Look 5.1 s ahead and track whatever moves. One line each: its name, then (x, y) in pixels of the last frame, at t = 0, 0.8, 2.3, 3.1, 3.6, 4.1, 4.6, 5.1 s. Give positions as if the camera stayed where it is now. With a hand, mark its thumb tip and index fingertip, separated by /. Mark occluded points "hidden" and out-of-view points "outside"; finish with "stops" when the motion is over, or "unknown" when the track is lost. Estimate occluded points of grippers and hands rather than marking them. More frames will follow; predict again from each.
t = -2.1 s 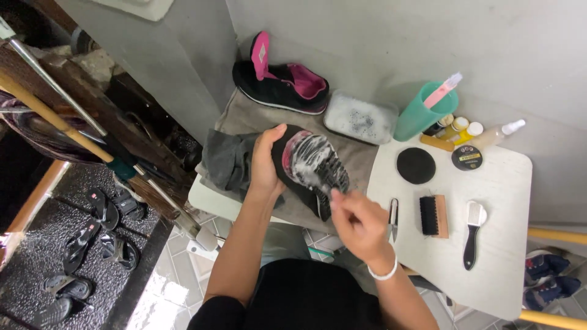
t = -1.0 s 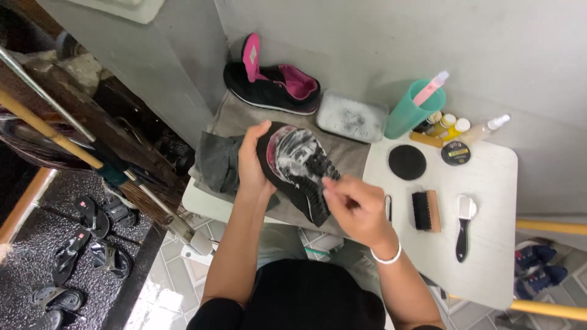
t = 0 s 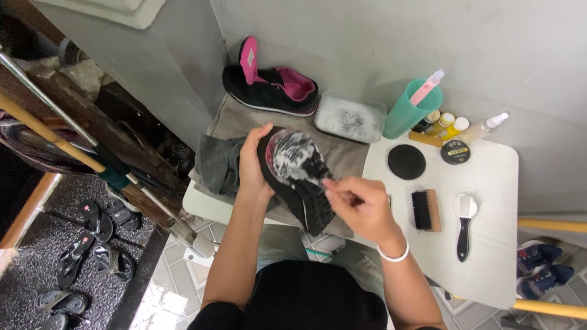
black and pink sneaker: (296, 176) (295, 176) (293, 177) (293, 176) (288, 178) (294, 179) (298, 178) (311, 176)
clear grey toothbrush: (323, 184) (317, 183) (327, 175) (327, 180) (308, 190) (326, 176) (319, 193) (343, 187)
left hand: (273, 128)/(281, 132) (270, 126)/(278, 131) (265, 130)/(271, 134) (266, 134)/(274, 136) (257, 134)/(257, 147) (264, 132)/(275, 147) (269, 133)/(279, 148) (302, 125)/(308, 135)
right hand: (325, 186)/(331, 200) (324, 188)/(324, 197) (335, 181)/(333, 192) (332, 185)/(329, 193) (316, 200)/(314, 199) (330, 186)/(331, 192) (326, 201)/(322, 196) (346, 188)/(347, 196)

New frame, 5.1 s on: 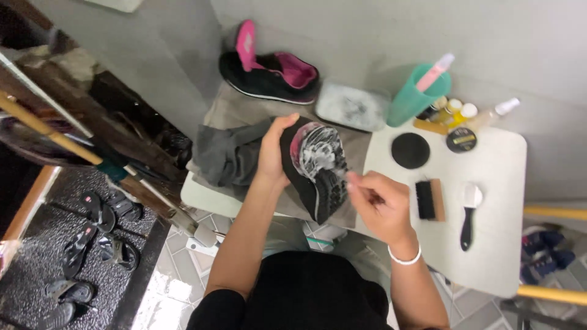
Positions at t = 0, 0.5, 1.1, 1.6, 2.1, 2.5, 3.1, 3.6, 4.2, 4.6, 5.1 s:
black and pink sneaker: (314, 167) (320, 160) (318, 159) (316, 160) (316, 159) (316, 160) (318, 160) (317, 157) (316, 146) (320, 145) (322, 143)
clear grey toothbrush: (347, 179) (354, 166) (356, 160) (361, 165) (369, 160) (363, 163) (346, 170) (359, 162) (364, 166) (361, 163) (361, 173)
left hand: (304, 115)/(310, 124) (322, 108)/(322, 117) (322, 107)/(323, 118) (319, 110)/(323, 120) (321, 107)/(323, 119) (321, 107)/(323, 117) (323, 106)/(326, 117) (316, 103)/(319, 113) (318, 108)/(312, 130) (321, 106)/(314, 134) (323, 104)/(316, 133)
right hand: (350, 179)/(350, 187) (367, 168)/(371, 179) (371, 163)/(373, 177) (377, 168)/(382, 181) (387, 165)/(389, 176) (378, 168)/(380, 180) (360, 172)/(364, 185) (366, 169)/(364, 174) (379, 172)/(382, 184) (375, 169)/(382, 185) (375, 175)/(384, 195)

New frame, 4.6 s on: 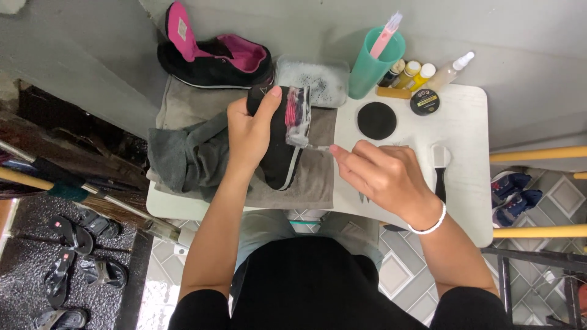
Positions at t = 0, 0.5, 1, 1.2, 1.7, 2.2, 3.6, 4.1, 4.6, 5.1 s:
clear grey toothbrush: (324, 148) (325, 158) (324, 163) (322, 164) (322, 171) (326, 167) (331, 164) (329, 153) (332, 149) (322, 170)
left hand: (274, 90)/(272, 123) (276, 88)/(274, 121) (275, 90)/(271, 123) (275, 89)/(273, 123) (275, 92)/(274, 126) (279, 94)/(279, 124) (284, 93)/(278, 132) (279, 94)/(272, 134) (276, 102)/(272, 139) (271, 98)/(269, 137)
right hand: (339, 152)/(348, 167) (339, 158)/(352, 177) (338, 169)/(350, 188) (338, 170)/(348, 187) (337, 176)/(346, 192) (344, 174)/(353, 193) (347, 166)/(359, 184) (347, 157)/(357, 176) (348, 151)/(361, 173) (337, 167)/(350, 186)

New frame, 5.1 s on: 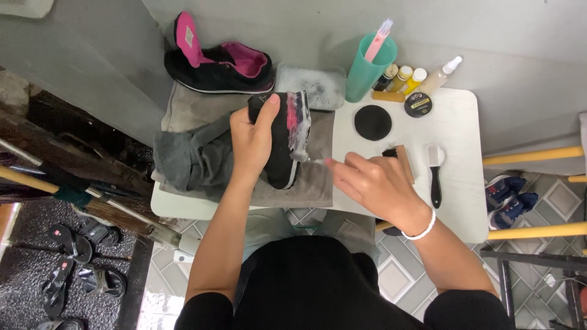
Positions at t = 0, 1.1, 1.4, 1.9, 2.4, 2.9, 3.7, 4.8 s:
black and pink sneaker: (283, 136) (281, 138) (277, 140) (285, 137) (276, 141) (257, 144) (256, 147) (267, 141)
clear grey toothbrush: (322, 162) (329, 145) (326, 140) (340, 151) (327, 136) (342, 117) (337, 128) (294, 143)
left hand: (272, 97)/(270, 133) (271, 98)/(268, 134) (266, 98)/(267, 136) (277, 107)/(274, 144) (269, 116)/(262, 150) (225, 129)/(226, 155) (226, 122)/(218, 143) (230, 116)/(241, 128)
right hand: (336, 159)/(348, 177) (347, 146)/(355, 162) (343, 142)/(350, 158) (359, 160)/(358, 169) (348, 147)/(344, 155) (346, 123)/(345, 119) (342, 138)/(339, 137) (304, 162)/(300, 160)

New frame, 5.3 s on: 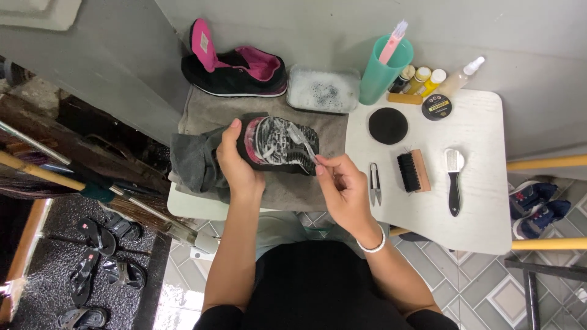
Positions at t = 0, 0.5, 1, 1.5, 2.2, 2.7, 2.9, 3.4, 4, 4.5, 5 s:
black and pink sneaker: (277, 144) (278, 142) (281, 140) (284, 151) (288, 145) (298, 136) (298, 137) (297, 158) (289, 192) (288, 207) (285, 208)
clear grey toothbrush: (310, 153) (303, 163) (313, 150) (317, 154) (328, 164) (340, 155) (340, 156) (348, 164) (336, 217) (336, 231) (336, 221)
left hand: (241, 119)/(250, 131) (244, 119)/(255, 133) (247, 119)/(259, 134) (253, 128)/(261, 143) (272, 116)/(274, 155) (289, 99)/(283, 146) (289, 101)/(283, 147) (292, 140)/(272, 174) (284, 198)/(262, 222) (281, 212)/(270, 243) (269, 215)/(259, 243)
right hand: (321, 168)/(317, 167) (311, 177)/(308, 177) (320, 161)/(316, 166) (324, 167)/(319, 171) (348, 165)/(352, 181) (361, 162)/(377, 180) (362, 164)/(376, 182) (368, 178)/(369, 176) (353, 228)/(367, 234) (352, 240)/(357, 252) (349, 232)/(349, 239)

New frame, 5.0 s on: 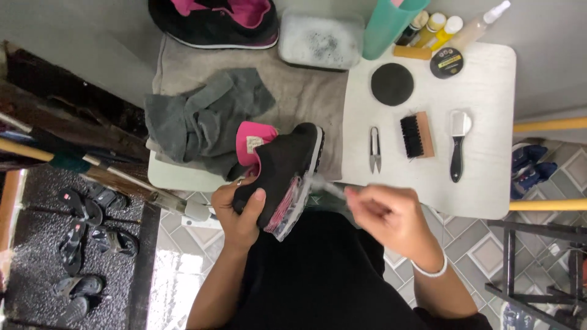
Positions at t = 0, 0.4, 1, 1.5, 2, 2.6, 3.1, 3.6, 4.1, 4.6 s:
black and pink sneaker: (280, 177) (283, 179) (288, 164) (278, 134) (285, 132) (277, 124) (273, 124) (276, 122) (281, 115) (280, 111)
clear grey toothbrush: (337, 192) (337, 204) (349, 181) (329, 137) (320, 134) (307, 160) (305, 155) (312, 138) (323, 127) (324, 120)
left hand: (262, 185)/(252, 215) (270, 185)/(257, 213) (273, 160)/(262, 195) (241, 106)/(253, 135) (240, 104)/(259, 122) (222, 105)/(233, 109) (217, 106)/(225, 108) (220, 99)/(232, 100) (225, 88)/(236, 90) (229, 87)/(237, 89)
right hand: (351, 202)/(351, 210) (349, 213)/(353, 222) (363, 192)/(357, 198) (339, 154)/(335, 149) (327, 151)/(324, 151) (315, 175)/(313, 179) (313, 171)/(310, 174) (320, 153)/(316, 155) (331, 144)/(325, 145) (332, 136)/(326, 138)

